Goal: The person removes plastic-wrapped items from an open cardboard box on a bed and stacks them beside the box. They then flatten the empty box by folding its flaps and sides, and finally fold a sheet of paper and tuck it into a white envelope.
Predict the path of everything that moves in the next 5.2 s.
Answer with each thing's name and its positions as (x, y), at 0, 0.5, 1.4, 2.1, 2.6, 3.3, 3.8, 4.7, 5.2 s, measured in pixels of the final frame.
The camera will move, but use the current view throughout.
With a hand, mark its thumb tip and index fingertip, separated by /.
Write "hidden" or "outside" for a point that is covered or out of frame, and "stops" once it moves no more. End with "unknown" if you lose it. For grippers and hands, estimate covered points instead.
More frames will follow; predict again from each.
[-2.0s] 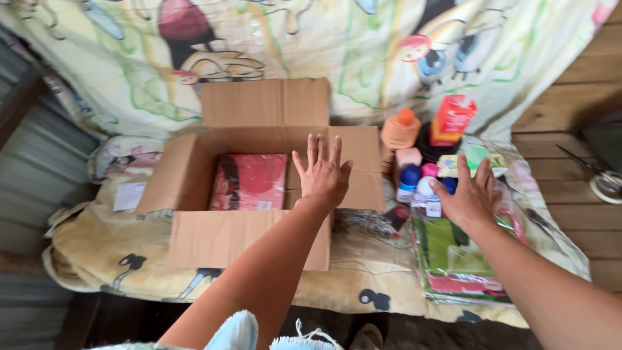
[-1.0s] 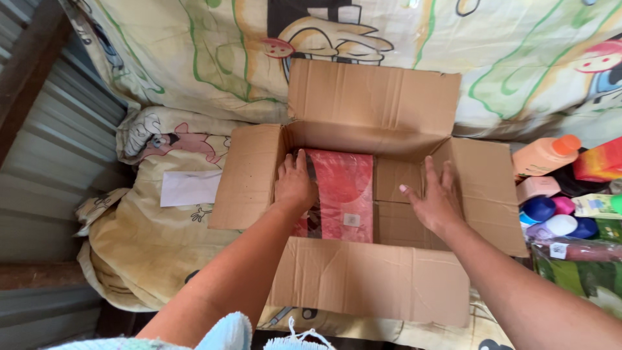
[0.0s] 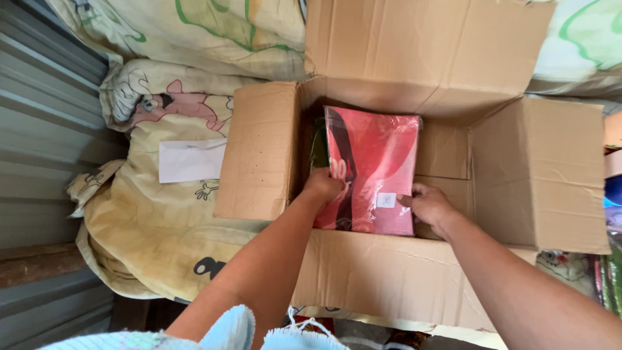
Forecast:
pink plastic-wrapped fabric packet: (370, 173) (413, 143) (502, 72) (540, 68) (531, 76) (578, 5) (524, 28) (514, 29) (535, 23)
left hand: (342, 183)/(340, 179) (358, 134)/(361, 126) (424, 37)/(417, 22) outside/(429, 6) (524, 60)/(523, 43) (417, 53)/(400, 65) (377, 26)/(365, 16) (369, 11)/outside (374, 26)/(369, 2)
right hand: (397, 197)/(400, 192) (467, 166)/(465, 160) (579, 69)/(578, 57) (603, 95)/(614, 49) (580, 11)/(542, 22) outside outside outside outside

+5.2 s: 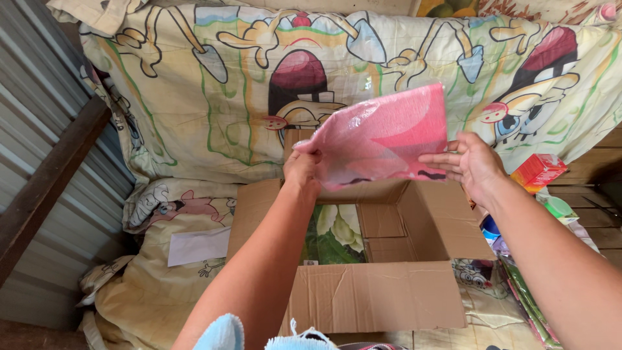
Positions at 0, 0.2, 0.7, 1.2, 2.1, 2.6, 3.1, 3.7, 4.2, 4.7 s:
pink plastic-wrapped fabric packet: (381, 138) (386, 141) (398, 149) (403, 167) (485, 188) (559, 219) (589, 235) (565, 284) (558, 291) (558, 291)
left hand: (320, 150)/(316, 139) (319, 154)/(318, 143) (301, 159)/(317, 155) (338, 163)/(328, 154) (428, 169)/(424, 155) (493, 196)/(487, 186) (519, 219)/(509, 192) (496, 265)/(496, 247) (510, 283)/(498, 252) (506, 246)/(494, 215)
right hand: (456, 133)/(440, 147) (452, 139)/(436, 145) (446, 150)/(458, 111) (459, 163)/(460, 129) (532, 194)/(521, 171) (607, 231)/(615, 195) outside (598, 283)/(587, 247) (567, 307)/(585, 262) (563, 274)/(590, 237)

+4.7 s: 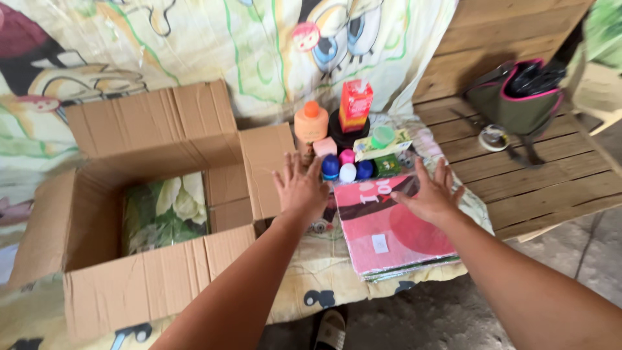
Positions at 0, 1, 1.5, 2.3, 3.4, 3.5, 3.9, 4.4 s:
green floral plastic-wrapped packet: (165, 212) (165, 212) (165, 212) (165, 212) (157, 221) (155, 220) (118, 196) (111, 160)
left hand: (327, 186)/(317, 155) (166, 165)/(152, 141) (130, 198)/(117, 177) (135, 217)/(116, 189) (133, 236)/(117, 200) (133, 239)/(121, 206) (136, 240)/(135, 222) (139, 179)/(152, 194)
right hand: (393, 199)/(420, 156) (253, 165)/(283, 124) (210, 197)/(241, 158) (199, 223)/(224, 189) (197, 223)/(208, 224) (195, 224)/(205, 217) (170, 189)/(169, 185) (140, 135)/(137, 126)

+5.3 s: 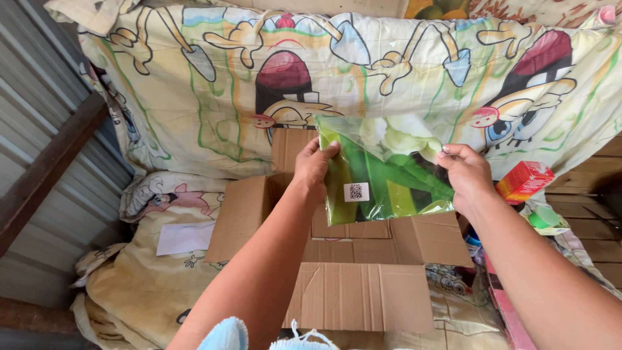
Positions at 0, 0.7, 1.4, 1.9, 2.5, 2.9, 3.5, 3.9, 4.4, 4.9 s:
green floral plastic-wrapped packet: (387, 168) (381, 150) (403, 150) (372, 168) (369, 176) (381, 170) (394, 158) (389, 151) (390, 150) (384, 146)
left hand: (335, 143)/(335, 136) (384, 159)/(384, 145) (348, 173)/(347, 179) (328, 161)/(321, 157) (316, 163)/(322, 146) (332, 167)/(331, 147) (333, 147)/(329, 144) (330, 137)/(327, 136) (334, 139)/(326, 148) (322, 132)/(319, 134)
right hand: (438, 155)/(440, 149) (396, 143)/(386, 145) (431, 131)/(428, 121) (436, 158)/(447, 145) (438, 165)/(428, 148) (442, 147)/(454, 143) (457, 130)/(452, 133) (432, 155)/(432, 153) (461, 114)/(450, 139) (440, 121)/(440, 127)

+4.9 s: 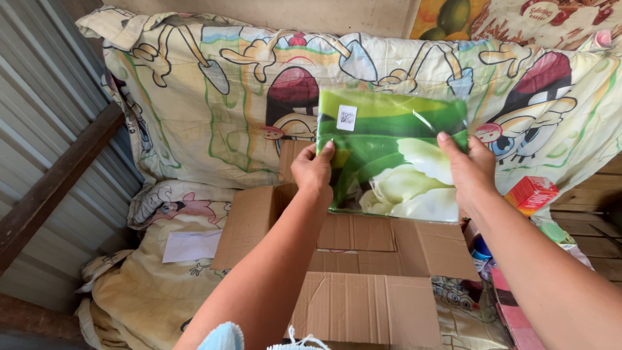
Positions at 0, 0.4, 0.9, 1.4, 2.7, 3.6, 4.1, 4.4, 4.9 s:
green floral plastic-wrapped packet: (393, 156) (389, 158) (359, 172) (370, 173) (582, 232) (606, 267) (608, 270) (621, 286) (590, 319)
left hand: (330, 144)/(327, 146) (329, 142)/(322, 147) (308, 150)/(309, 133) (333, 183)/(333, 156) (502, 215)/(498, 196) (510, 231)/(508, 226) (523, 244)/(524, 234) (545, 247)/(554, 236) (503, 295)/(503, 280)
right hand: (445, 135)/(446, 140) (448, 138)/(450, 141) (400, 184)/(400, 160) (434, 189)/(425, 175) (604, 252)/(621, 225) (618, 275)/(617, 260) (618, 288)/(618, 277) (604, 283)/(604, 284) (594, 315)/(594, 306)

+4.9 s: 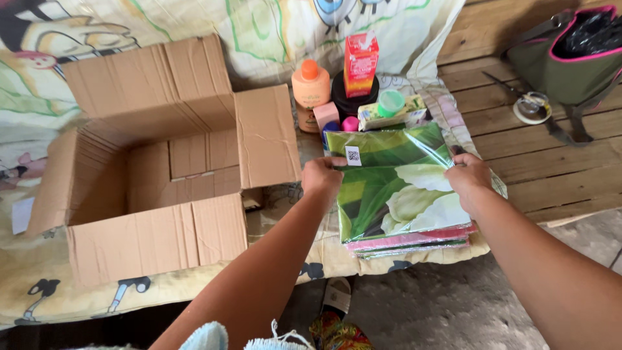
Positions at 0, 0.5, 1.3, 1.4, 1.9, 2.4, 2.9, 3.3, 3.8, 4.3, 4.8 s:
green floral plastic-wrapped packet: (397, 185) (393, 191) (396, 204) (397, 204) (387, 196) stops
brown cardboard box: (157, 160) (157, 160) (157, 160) (157, 160) (157, 160) (157, 160) (157, 160) (157, 160) (157, 160) (157, 160) (168, 166)
left hand: (339, 176)/(343, 161) (342, 187)/(331, 175) (355, 187)/(333, 181) (351, 189)/(334, 186) (359, 208)/(357, 185) (339, 199)/(340, 170) (251, 164)/(242, 135) (139, 177)/(119, 148) (94, 183)/(69, 154) (123, 207)/(121, 184) (146, 232)/(154, 227)
right hand: (445, 171)/(449, 161) (438, 190)/(446, 188) (426, 194)/(436, 186) (427, 184)/(440, 179) (401, 205)/(415, 177) (395, 202)/(419, 166) (334, 164)/(364, 120) (228, 170)/(257, 118) (186, 178)/(204, 123) (222, 196)/(235, 154) (252, 223)/(249, 203)

